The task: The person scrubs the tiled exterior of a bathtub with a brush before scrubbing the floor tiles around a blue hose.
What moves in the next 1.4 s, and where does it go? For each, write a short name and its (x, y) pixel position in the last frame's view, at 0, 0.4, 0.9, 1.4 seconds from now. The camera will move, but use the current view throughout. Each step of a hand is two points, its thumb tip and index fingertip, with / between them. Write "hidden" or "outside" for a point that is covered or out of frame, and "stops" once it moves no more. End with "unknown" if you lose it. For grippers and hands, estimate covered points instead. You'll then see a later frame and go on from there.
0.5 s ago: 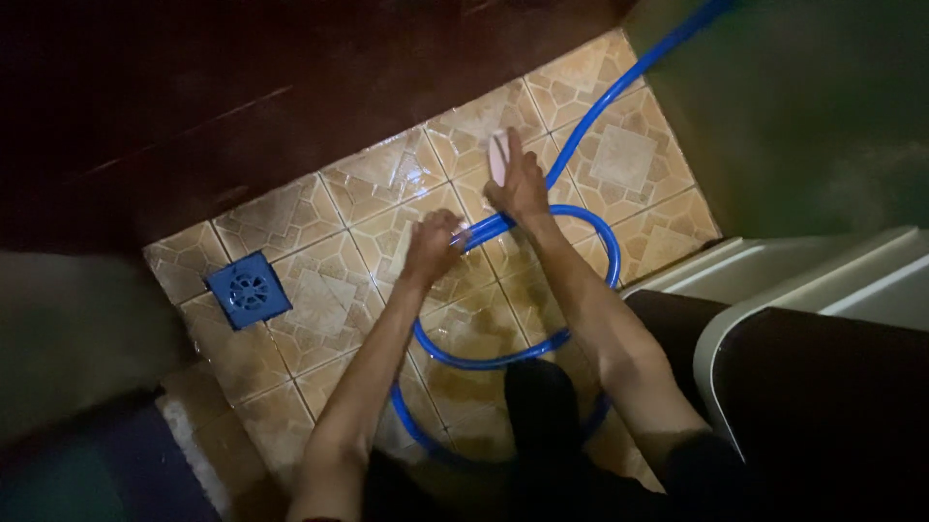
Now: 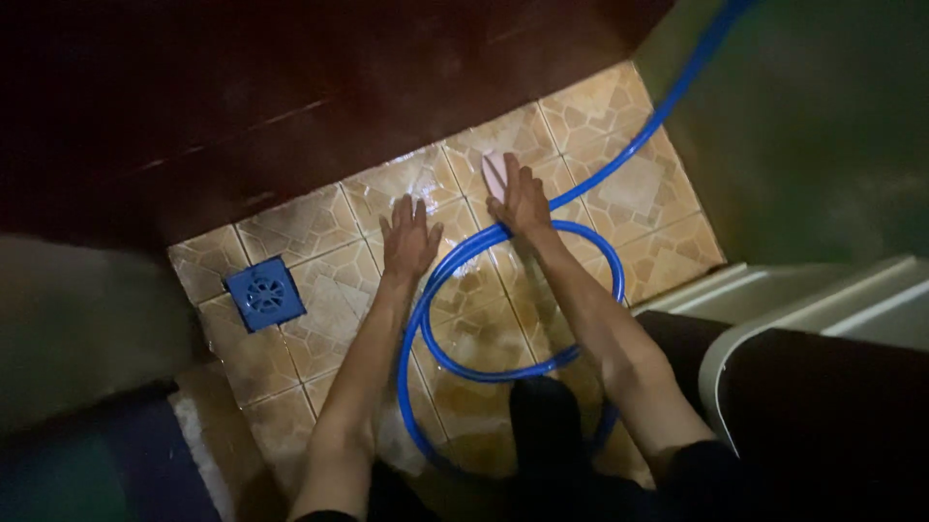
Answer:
pink scrub brush: (495, 177) (477, 165) (475, 165) (427, 167)
left hand: (440, 224)/(419, 198) (436, 211)/(411, 183) (443, 204)/(412, 177) (425, 163)/(420, 114)
right hand: (491, 201)/(510, 152) (467, 175)/(493, 145) (474, 165)/(486, 130) (452, 137)/(457, 84)

